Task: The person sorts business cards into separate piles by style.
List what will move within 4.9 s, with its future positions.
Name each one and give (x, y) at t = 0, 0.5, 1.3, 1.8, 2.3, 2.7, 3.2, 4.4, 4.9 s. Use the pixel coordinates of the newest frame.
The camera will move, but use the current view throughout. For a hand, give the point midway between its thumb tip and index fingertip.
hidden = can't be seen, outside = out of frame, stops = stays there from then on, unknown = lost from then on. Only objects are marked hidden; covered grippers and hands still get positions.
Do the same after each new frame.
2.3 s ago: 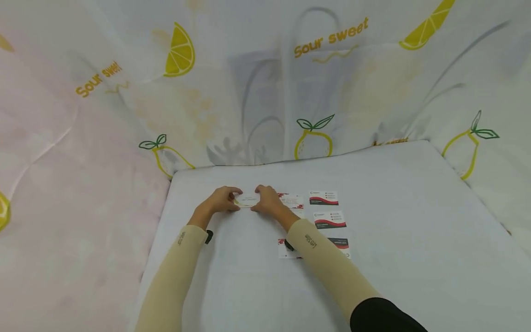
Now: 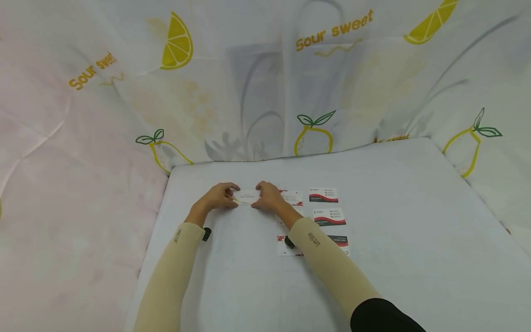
left hand: (234, 198) (233, 198) (233, 198) (233, 198) (233, 198) (233, 197) (233, 197) (255, 197) (272, 195)
right hand: (249, 197) (249, 197) (249, 197) (249, 196) (249, 196) (249, 196) (249, 196) (282, 194) (290, 196)

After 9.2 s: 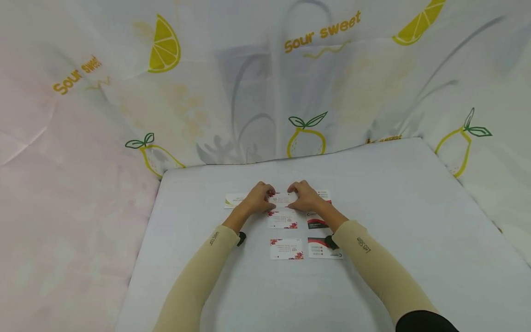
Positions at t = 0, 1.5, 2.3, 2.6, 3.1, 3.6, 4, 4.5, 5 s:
left hand: (271, 200) (271, 200) (271, 200) (271, 199) (271, 199) (274, 193) (271, 203) (269, 217) (271, 218)
right hand: (284, 200) (284, 199) (284, 199) (285, 198) (285, 197) (286, 195) (292, 198) (291, 214) (288, 217)

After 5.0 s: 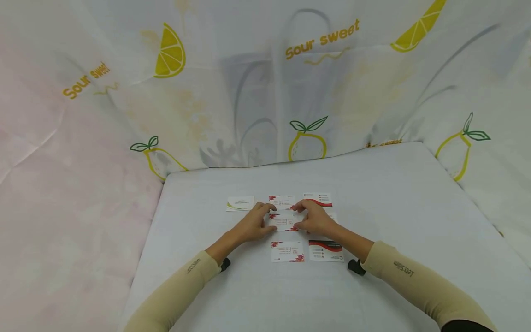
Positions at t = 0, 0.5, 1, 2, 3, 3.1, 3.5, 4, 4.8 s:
white business card with red floral corners: (285, 222) (285, 222) (284, 222) (282, 215) (282, 200) stops
left hand: (272, 220) (272, 221) (272, 221) (272, 217) (272, 202) stops
right hand: (289, 219) (287, 222) (287, 223) (286, 217) (284, 201) stops

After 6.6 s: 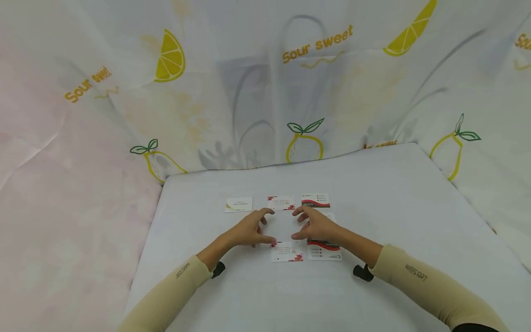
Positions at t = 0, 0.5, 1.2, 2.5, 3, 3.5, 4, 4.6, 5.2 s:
white business card with red floral corners: (287, 252) (287, 252) (286, 251) (285, 240) (283, 231) (282, 218) (282, 206) stops
left hand: (270, 228) (276, 249) (274, 252) (275, 242) (273, 233) (272, 222) (272, 209) (272, 202) (271, 204)
right hand: (287, 226) (288, 247) (288, 254) (288, 235) (284, 234) (284, 222) (284, 209) (283, 201) (283, 203)

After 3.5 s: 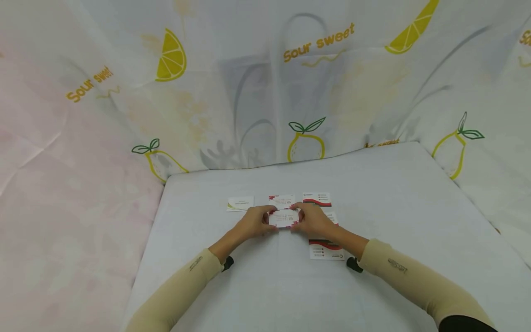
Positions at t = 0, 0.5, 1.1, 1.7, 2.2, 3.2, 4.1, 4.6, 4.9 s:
white business card with red floral corners: (284, 218) (283, 206) (283, 200) stops
left hand: (274, 221) (274, 208) (273, 202) stops
right hand: (286, 221) (285, 208) (284, 201) stops

